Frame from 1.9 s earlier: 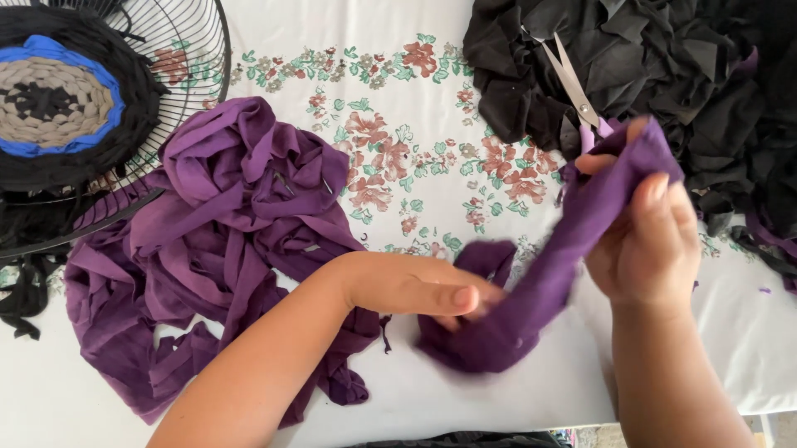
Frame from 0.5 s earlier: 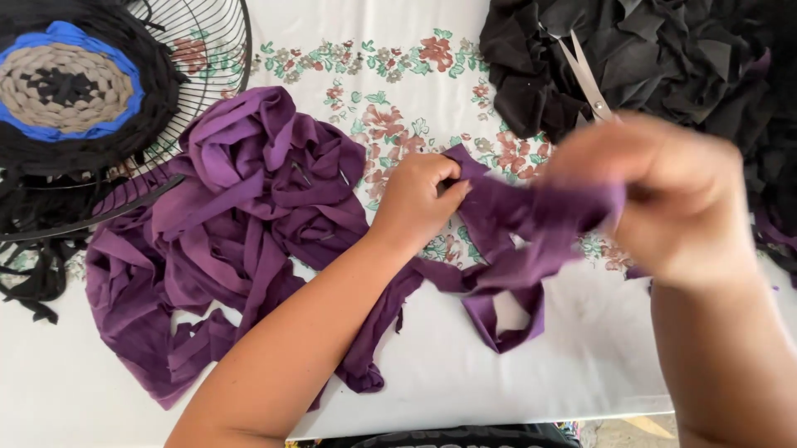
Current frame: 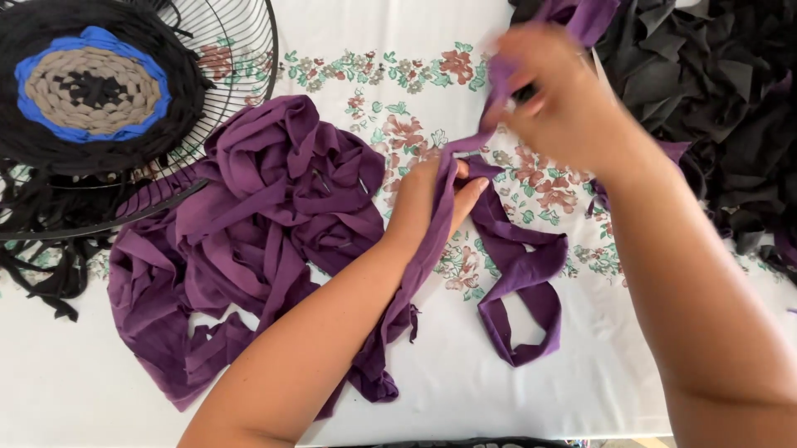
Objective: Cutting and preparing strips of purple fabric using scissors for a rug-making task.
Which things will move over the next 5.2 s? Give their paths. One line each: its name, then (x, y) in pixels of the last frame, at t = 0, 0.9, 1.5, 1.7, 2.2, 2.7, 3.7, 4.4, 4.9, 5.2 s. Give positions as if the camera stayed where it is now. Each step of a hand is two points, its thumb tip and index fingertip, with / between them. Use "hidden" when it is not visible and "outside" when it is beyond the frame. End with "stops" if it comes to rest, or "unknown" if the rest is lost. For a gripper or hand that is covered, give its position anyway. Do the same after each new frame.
lilac-handled scissors: (631, 129) (631, 129) (625, 129) (621, 133) (652, 117) (568, 177) (478, 198) (482, 201) (487, 204) (505, 208)
looped purple fabric strip: (517, 261) (518, 257) (453, 270) (452, 267) (452, 269) (465, 289) (431, 253) (433, 247) (434, 246) (432, 253)
purple fabric scrap with white label: hidden (657, 149) (657, 149) (657, 149) (592, 169) (580, 169) stops
left hand: (480, 184)/(463, 186) (488, 195)/(493, 177) (471, 181)/(472, 172) (460, 165)/(460, 170) (476, 177)/(466, 171) (517, 235)/(504, 228) (417, 133)/(388, 117) (427, 129)/(398, 114) (426, 128)/(398, 114) (443, 146)/(412, 124)
right hand: (499, 118)/(496, 49) (523, 172)/(511, 170) (624, 169)/(642, 153) (623, 188)/(656, 172) (615, 180)/(657, 165) (530, 220)/(551, 198) (498, 266)/(488, 255) (495, 258)/(493, 258) (492, 257)/(502, 266) (518, 264)/(527, 264)

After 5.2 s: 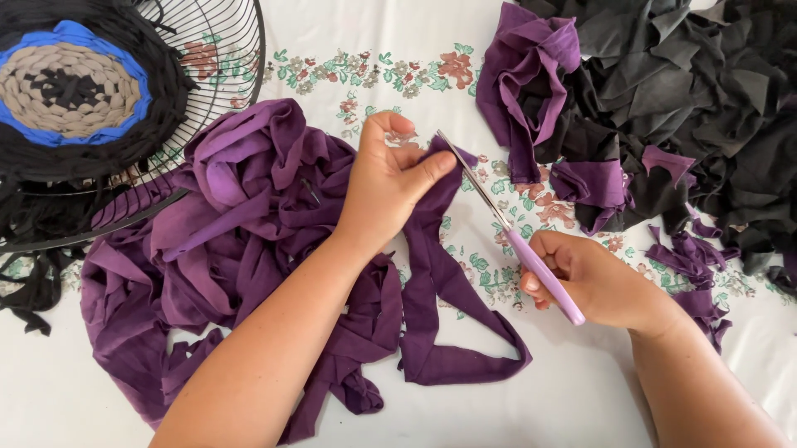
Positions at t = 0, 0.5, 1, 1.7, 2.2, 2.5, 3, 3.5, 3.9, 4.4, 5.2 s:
lilac-handled scissors: (508, 229) (520, 230) (529, 232) (536, 237) (539, 241) (531, 246) (527, 248) (532, 241) (539, 249) (543, 247) (616, 183)
looped purple fabric strip: (430, 271) (425, 269) (426, 274) (422, 278) (426, 282) (427, 281) (428, 282) (430, 280) (431, 285) (432, 286) (447, 295)
left hand: (443, 158)/(411, 133) (434, 158)/(405, 128) (438, 168)/(409, 133) (446, 184)/(414, 117) (450, 203)/(395, 97) (455, 214)/(403, 105) (457, 224)/(416, 96) (462, 216)/(420, 101) (471, 225)/(433, 98) (466, 233)/(436, 108) (520, 243)/(507, 146)
right hand: (520, 284)/(529, 283) (540, 282)/(541, 281) (546, 287)/(553, 283) (560, 280)/(562, 279) (560, 280)/(566, 273) (556, 287)/(563, 281) (544, 288)/(565, 273) (556, 275)/(564, 274) (553, 301)/(566, 284) (568, 289)/(586, 283) (530, 248)/(543, 213)

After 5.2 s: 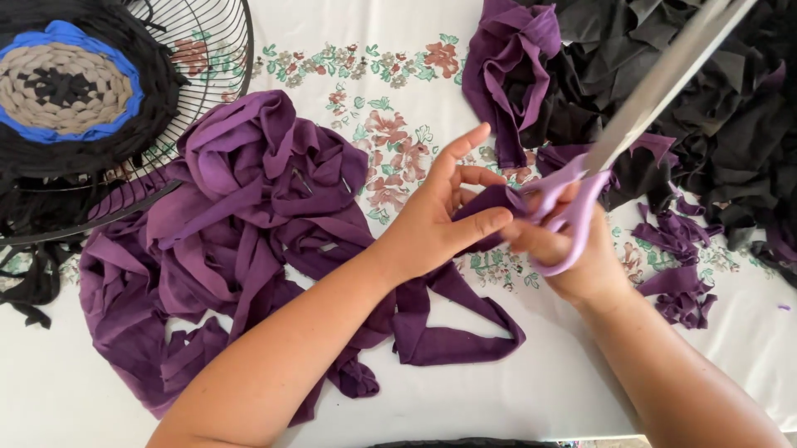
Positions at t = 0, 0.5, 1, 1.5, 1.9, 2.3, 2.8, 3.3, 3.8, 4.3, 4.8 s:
lilac-handled scissors: (595, 164) (744, 140) (653, 138) (687, 119) (728, 117) (602, 158) (595, 159) (607, 164) (586, 171) (570, 163) (578, 167)
looped purple fabric strip: (436, 280) (523, 162) (497, 207) (460, 164) (495, 172) (432, 189) (480, 210) (433, 195) (414, 197) (389, 179) (391, 181)
left hand: (504, 225)/(488, 132) (392, 139)/(404, 132) (447, 194)/(437, 99) (315, 94)/(294, 61) (383, 140)/(363, 83) (512, 242)/(508, 175) (478, 205)/(468, 201) (519, 234)/(521, 232) (504, 233)/(497, 186) (484, 212)/(469, 181) (493, 222)/(476, 187)
right hand: (515, 232)/(528, 198) (669, 142)/(710, 143) (570, 199)/(587, 176) (602, 168)/(628, 153) (622, 156)/(653, 146) (537, 232)/(544, 204) (528, 232)/(541, 209) (546, 243)/(543, 198) (528, 248)/(528, 219) (508, 228)/(527, 209) (509, 227)/(526, 199)

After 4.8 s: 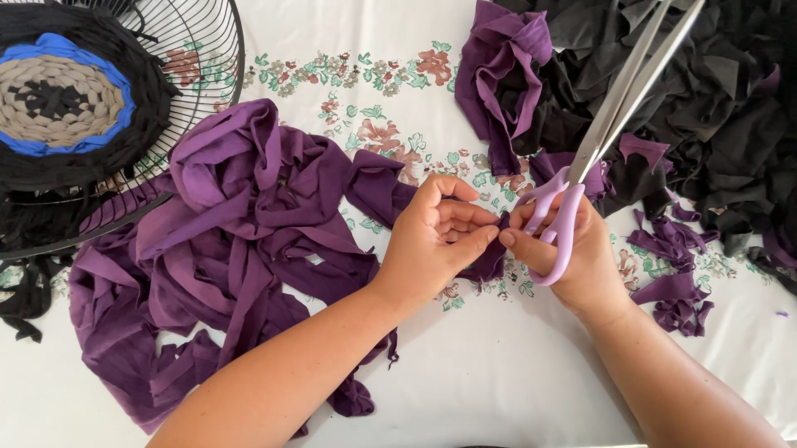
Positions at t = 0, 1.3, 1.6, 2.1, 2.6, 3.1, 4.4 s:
lilac-handled scissors: (574, 178) (578, 181) (558, 183) (540, 202) (484, 196) (480, 195) (546, 148)
looped purple fabric strip: (386, 193) (391, 192) (387, 192) (384, 193) (437, 225) (446, 228) (382, 162)
left hand: (489, 234)/(471, 198) (490, 237)/(477, 206) (482, 233)/(464, 203) (476, 220)/(450, 183) (426, 171)/(392, 166) (437, 179)/(399, 172) (464, 227)/(478, 220)
right hand: (505, 239)/(522, 210) (512, 233)/(534, 206) (506, 230)/(535, 208) (495, 235)/(520, 221) (480, 254)/(520, 207) (481, 247)/(517, 215) (546, 192)/(575, 183)

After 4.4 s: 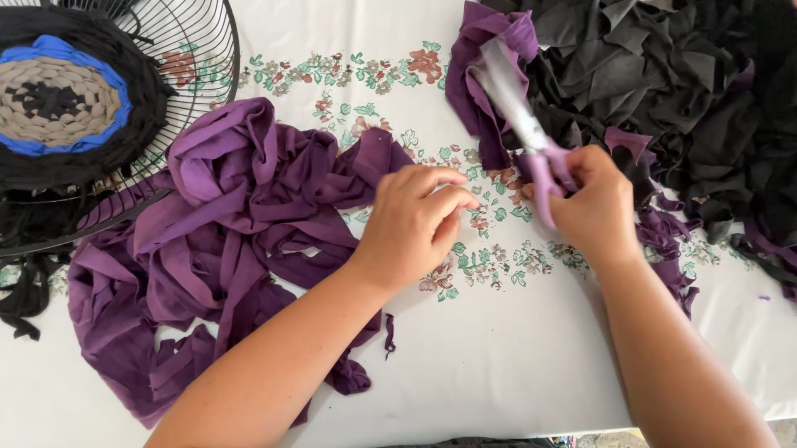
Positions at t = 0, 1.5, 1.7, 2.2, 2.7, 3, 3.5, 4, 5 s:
lilac-handled scissors: (533, 139) (560, 136) (595, 124) (494, 105) (497, 177) (520, 176) (544, 157) (546, 176) (554, 144)
long bunched purple fabric strip: (488, 77) (488, 77) (488, 77) (485, 71) (468, 97) (476, 104) (478, 107) (478, 122) (487, 129)
purple fabric scrap with white label: hidden (579, 166) (578, 179) (714, 182) stops
left hand: (455, 214)/(469, 206) (460, 200)/(465, 200) (455, 199)/(461, 199) (453, 198)/(461, 196) (450, 199)/(443, 170) (447, 193)/(449, 164) (446, 229)/(461, 207) (458, 211)/(446, 219) (469, 224)/(455, 196)
right hand: (535, 182)/(562, 173) (534, 176)/(590, 164) (583, 156)/(607, 159) (502, 138)/(534, 132) (462, 229)/(478, 198) (474, 227)/(492, 205) (495, 211)/(502, 198) (475, 243)/(484, 181) (501, 202)/(509, 190)

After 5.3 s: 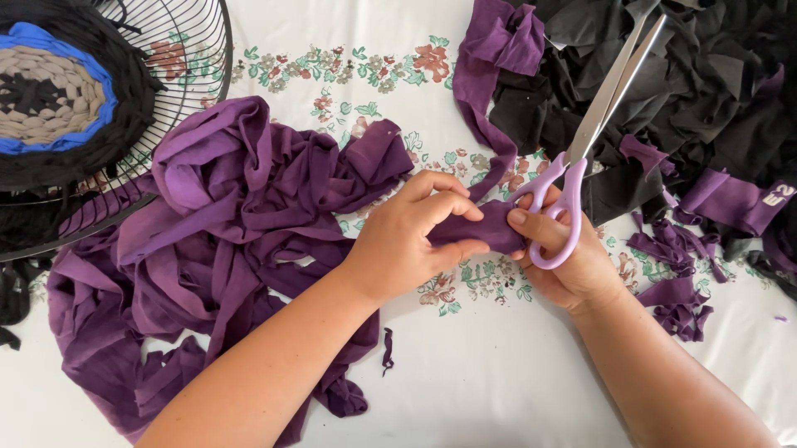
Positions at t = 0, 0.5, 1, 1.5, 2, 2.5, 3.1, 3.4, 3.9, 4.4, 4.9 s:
lilac-handled scissors: (574, 157) (581, 155) (599, 164) (615, 170) (457, 221) (441, 241) (446, 237) (450, 234) (463, 223) (459, 225) (480, 222)
long bunched purple fabric strip: (498, 147) (500, 148) (505, 150) (499, 152) (489, 154) (490, 154) (495, 157) (495, 158) (495, 158) (495, 157) (482, 160)
left hand: (484, 252)/(473, 219) (475, 216)/(475, 208) (477, 234)/(487, 221) (484, 236)/(488, 225) (377, 132)/(357, 129) (376, 133)/(350, 121) (379, 130)/(356, 126) (393, 139)/(366, 130) (424, 163)/(393, 145) (409, 145)/(380, 133) (418, 152)/(385, 137)
right hand: (514, 217)/(527, 204) (517, 219)/(510, 193) (521, 228)/(527, 198) (522, 226)/(536, 196) (479, 268)/(447, 270) (455, 292)/(437, 280) (456, 283)/(447, 282) (458, 281)/(450, 280) (466, 268)/(460, 278) (460, 274)/(467, 283) (481, 275)/(491, 276)

